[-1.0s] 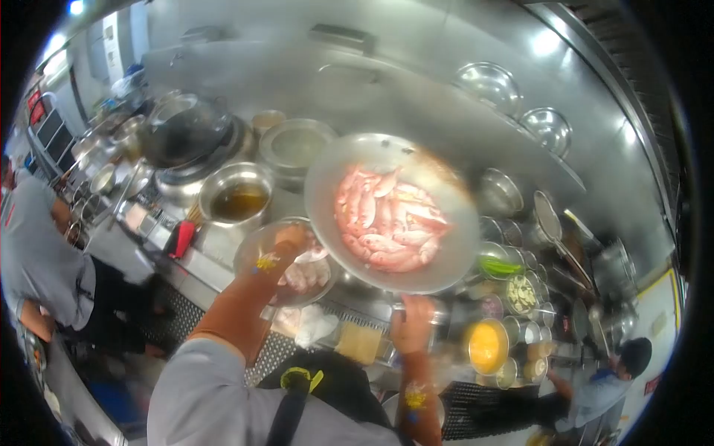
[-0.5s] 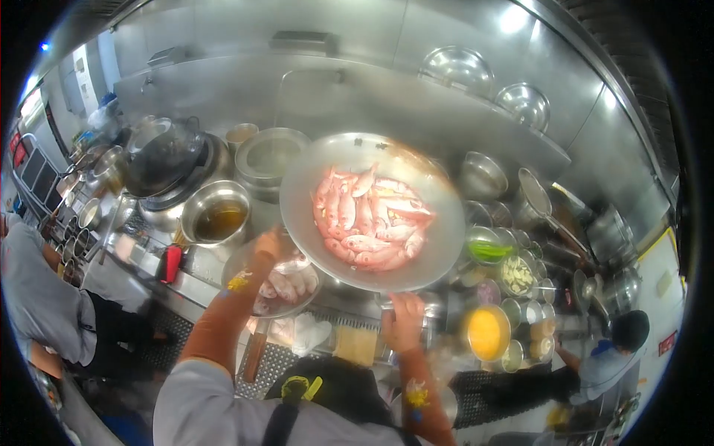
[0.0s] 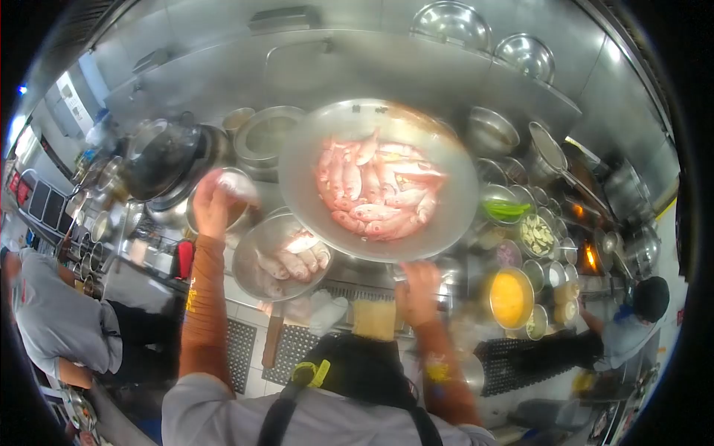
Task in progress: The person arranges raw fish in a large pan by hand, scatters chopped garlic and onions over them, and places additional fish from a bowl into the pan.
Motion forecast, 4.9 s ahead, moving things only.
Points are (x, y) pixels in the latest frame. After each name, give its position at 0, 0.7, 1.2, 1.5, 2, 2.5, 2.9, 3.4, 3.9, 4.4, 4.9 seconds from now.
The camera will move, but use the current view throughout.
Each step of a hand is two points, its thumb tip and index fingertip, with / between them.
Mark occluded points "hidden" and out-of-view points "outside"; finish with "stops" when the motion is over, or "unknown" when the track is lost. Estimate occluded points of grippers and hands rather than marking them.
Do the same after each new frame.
small pale pink fish: (236, 185) (325, 201) stops
pink and white whole fish: (300, 242) (300, 242) (300, 242) (300, 242) (288, 236) (246, 202) (253, 200) (249, 218) (244, 236) stops
left hand: (219, 184)/(219, 170) (321, 188)/(321, 175) (286, 159)/(284, 155) (293, 233)/(294, 230) (289, 243)/(285, 236) (243, 215)/(247, 209) (251, 218)/(250, 201) (241, 230)/(243, 220) (239, 247)/(240, 235) (236, 254)/(236, 241) (238, 254)/(237, 243)

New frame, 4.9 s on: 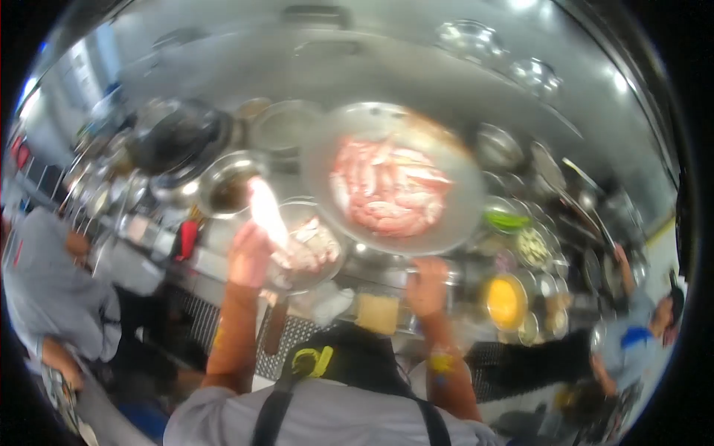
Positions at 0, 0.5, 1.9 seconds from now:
pink and white whole fish: (267, 212) (233, 247) (262, 219)
left hand: (261, 232)/(261, 221) (231, 258)/(253, 230) (261, 242)/(257, 225)

